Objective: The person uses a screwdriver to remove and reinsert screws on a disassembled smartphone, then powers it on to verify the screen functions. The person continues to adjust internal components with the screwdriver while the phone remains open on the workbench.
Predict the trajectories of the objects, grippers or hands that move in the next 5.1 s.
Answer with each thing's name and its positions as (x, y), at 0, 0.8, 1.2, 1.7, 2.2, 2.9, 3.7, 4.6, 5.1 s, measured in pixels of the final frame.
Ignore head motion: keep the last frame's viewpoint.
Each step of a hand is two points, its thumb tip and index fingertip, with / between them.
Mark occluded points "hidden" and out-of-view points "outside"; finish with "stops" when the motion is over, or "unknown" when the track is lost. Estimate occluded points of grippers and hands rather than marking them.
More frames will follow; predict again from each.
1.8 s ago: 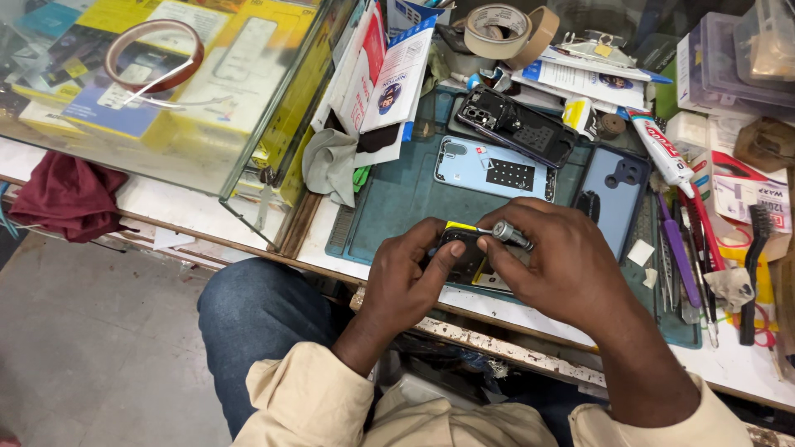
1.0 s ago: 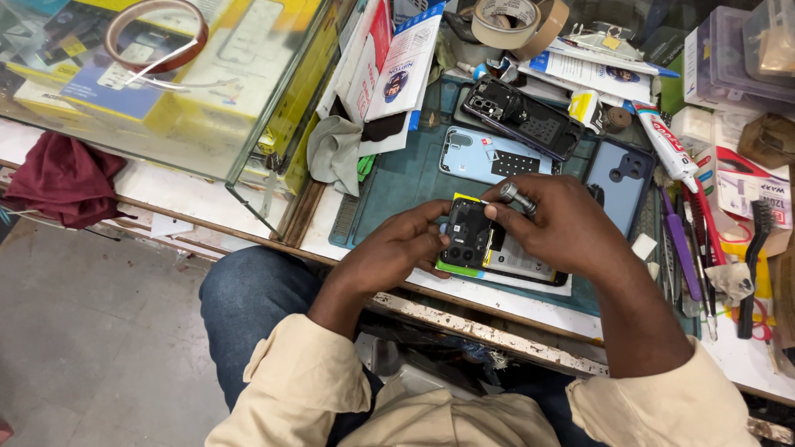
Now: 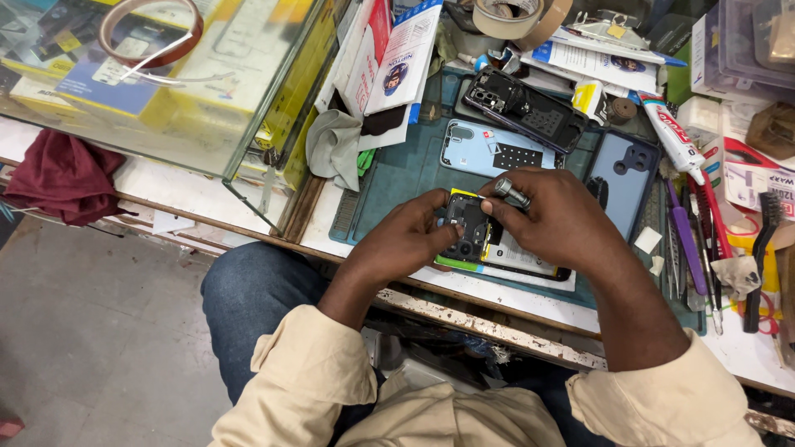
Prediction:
grey precision screwdriver: (512, 195) (491, 275) (483, 278) (472, 284) (546, 265) (635, 131) (608, 134) (537, 142) (530, 149)
opened smartphone with exposed battery: (502, 240) (508, 230) (500, 233) (496, 234) (498, 232) (507, 227) stops
left hand: (463, 231)/(463, 215) (463, 222)/(467, 200) (459, 220)/(475, 193) (462, 223)/(468, 206) (457, 220)/(454, 185) (465, 214)/(442, 193) (460, 214)/(441, 185) (469, 174)/(466, 159) (467, 177)/(469, 168)
right hand: (484, 210)/(489, 196) (490, 278)/(474, 253) (487, 281)/(469, 250) (478, 285)/(463, 246) (516, 251)/(516, 243) (617, 127)/(616, 128) (611, 120)/(602, 122) (535, 144)/(535, 129) (529, 150)/(527, 138)

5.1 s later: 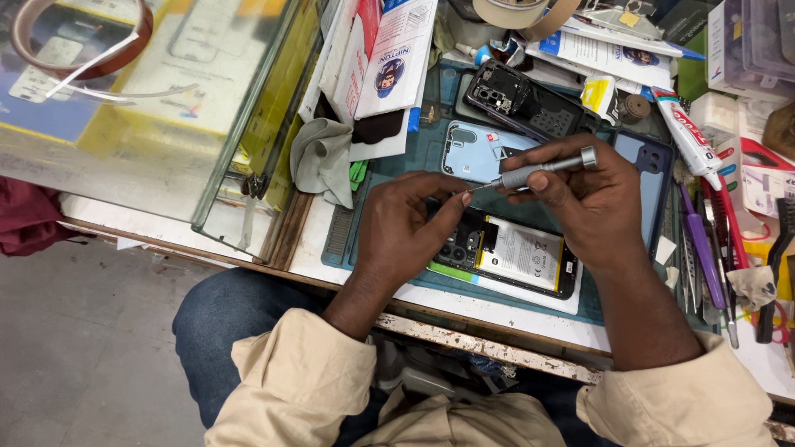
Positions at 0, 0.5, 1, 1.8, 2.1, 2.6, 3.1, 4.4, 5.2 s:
grey precision screwdriver: (537, 173) (532, 173) (540, 171) (488, 241) (481, 243) (472, 254) (462, 259) (467, 253) (471, 251)
opened smartphone with exposed battery: (504, 251) (504, 251) (504, 251) (491, 255) stops
left hand: (463, 199)/(466, 188) (465, 202)/(467, 192) (464, 212)/(465, 185) (441, 240)/(436, 204) stops
right hand: (537, 176)/(533, 159) (529, 181)/(535, 142) (537, 176)/(578, 124) (472, 259)/(468, 215) (471, 256)/(464, 215) (462, 276)/(452, 225) (460, 275)/(446, 230) (454, 274)/(441, 224) (462, 269)/(450, 223)

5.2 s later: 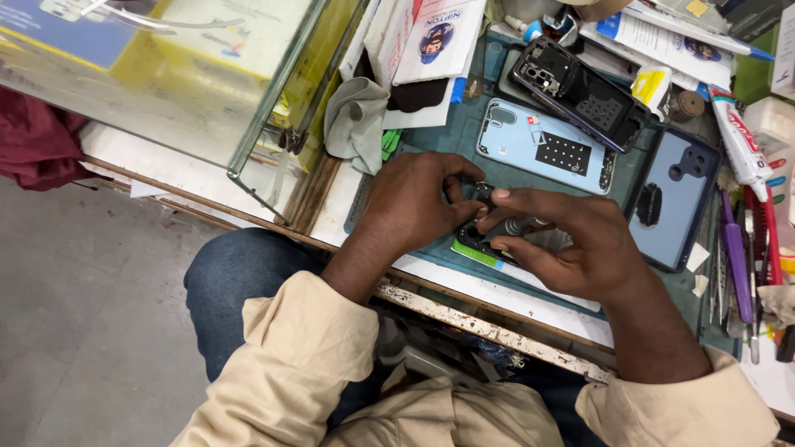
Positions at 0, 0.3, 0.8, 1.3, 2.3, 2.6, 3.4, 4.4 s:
grey precision screwdriver: (514, 226) (573, 206) (638, 131) (653, 118) (633, 130) (644, 130) (586, 163) (570, 171)
left hand: (474, 213)/(475, 181) (483, 217)/(476, 182) (474, 251)/(488, 169) (473, 251)/(487, 171) (475, 254)/(488, 174) (485, 248)/(490, 171) (504, 202)/(507, 192) (505, 200)/(511, 189)
right hand: (500, 244)/(498, 193) (551, 211)/(583, 155) (609, 134)/(663, 88) (628, 125)/(668, 88) (608, 135)/(633, 108) (627, 132)/(673, 91) (577, 172)/(612, 118) (559, 188)/(593, 117)

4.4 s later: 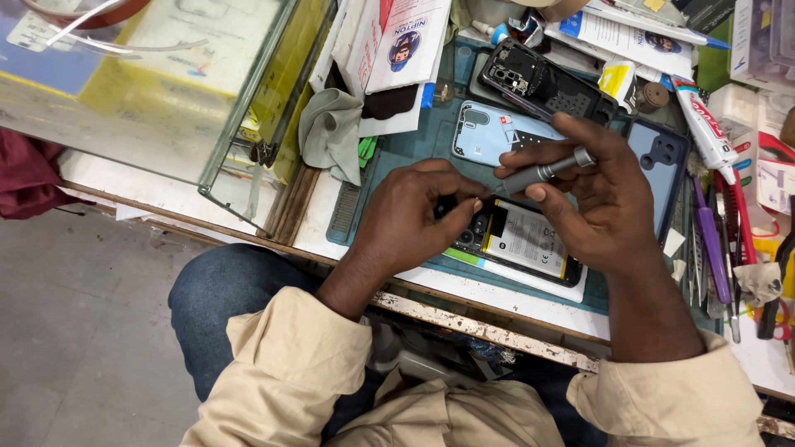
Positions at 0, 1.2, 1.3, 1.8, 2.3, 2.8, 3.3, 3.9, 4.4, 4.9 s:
grey precision screwdriver: (539, 173) (543, 166) (542, 167) (530, 166) (531, 166) (535, 165) (532, 169) (616, 133) (623, 121) (620, 125)
left hand: (480, 203)/(486, 192) (464, 220)/(457, 183) (464, 219)/(456, 184) (463, 218)/(455, 181) (466, 215)/(460, 178) (466, 216)/(459, 183) (466, 214)/(460, 181) (463, 217)/(490, 199) (467, 213)/(489, 194) (464, 207)/(466, 178)
right hand: (531, 189)/(556, 120) (524, 182)/(535, 123) (521, 180)/(531, 124) (512, 177)/(530, 115) (503, 190)/(528, 121) (509, 189)/(531, 119) (504, 194)/(521, 138) (577, 136)/(641, 83) (591, 126)/(638, 73) (588, 134)/(635, 85)

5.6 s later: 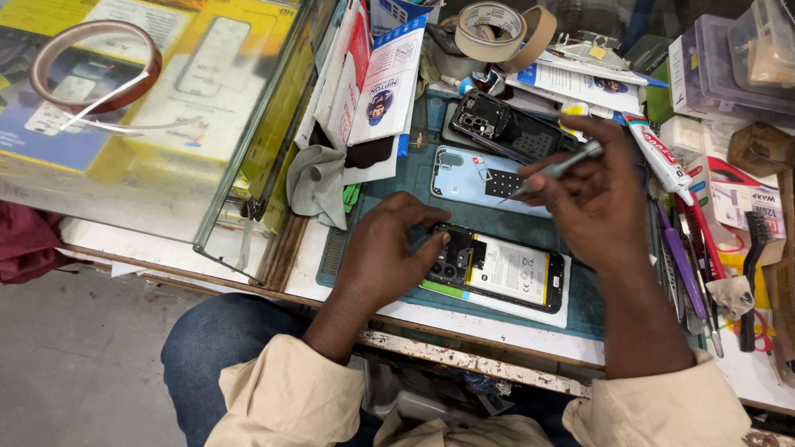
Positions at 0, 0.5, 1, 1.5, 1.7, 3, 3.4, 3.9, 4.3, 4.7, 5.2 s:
grey precision screwdriver: (559, 169) (503, 193) (501, 195) (508, 198) (514, 207) (497, 221) (498, 222) (496, 220) (588, 160) (590, 151) (564, 168)
left hand: (443, 240)/(444, 219) (452, 245)/(441, 229) (447, 237)/(443, 228) (444, 242)/(444, 214) (445, 244)/(442, 210) (440, 247)/(439, 214) (440, 248)/(440, 216) (440, 247)/(440, 216) (469, 255)/(444, 214) (468, 252)/(447, 213) (456, 244)/(441, 210)
right hand: (533, 177)/(564, 119) (492, 207)/(508, 150) (490, 210)/(502, 155) (492, 214)/(511, 147) (492, 225)/(510, 158) (493, 241)/(481, 182) (483, 244)/(481, 189) (477, 242)/(477, 187) (558, 164)/(609, 113) (565, 159)/(604, 109) (538, 173)/(552, 153)

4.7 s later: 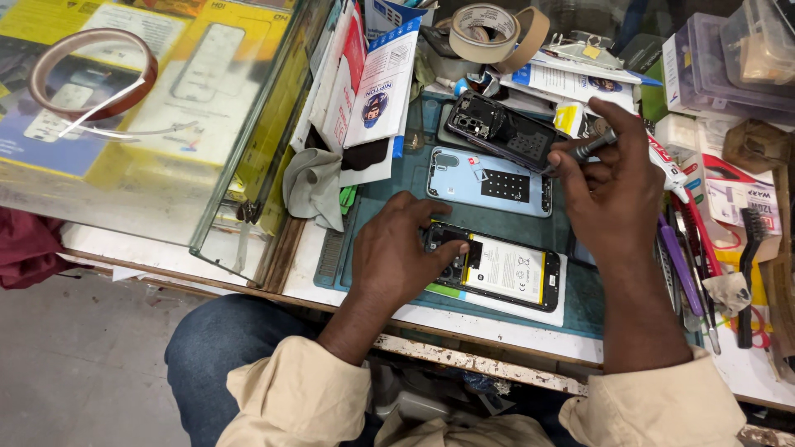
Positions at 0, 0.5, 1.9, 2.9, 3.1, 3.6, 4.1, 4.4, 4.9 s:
grey precision screwdriver: (584, 149) (558, 166) (514, 202) (511, 202) (510, 202) (505, 202) (503, 226) (496, 229) (490, 233)
left hand: (464, 251)/(443, 213) (452, 243)/(436, 210) (452, 230)/(450, 221) (447, 232)/(445, 226) (448, 234)/(446, 227) (447, 234)/(443, 229) (434, 231)/(431, 225) stops
right hand: (560, 157)/(597, 107) (532, 172)/(546, 151) (505, 215)/(514, 177) (502, 212)/(512, 169) (503, 214)/(511, 172) (500, 217)/(505, 168) (490, 243)/(490, 197) (483, 250)/(476, 202) (471, 261)/(465, 204)

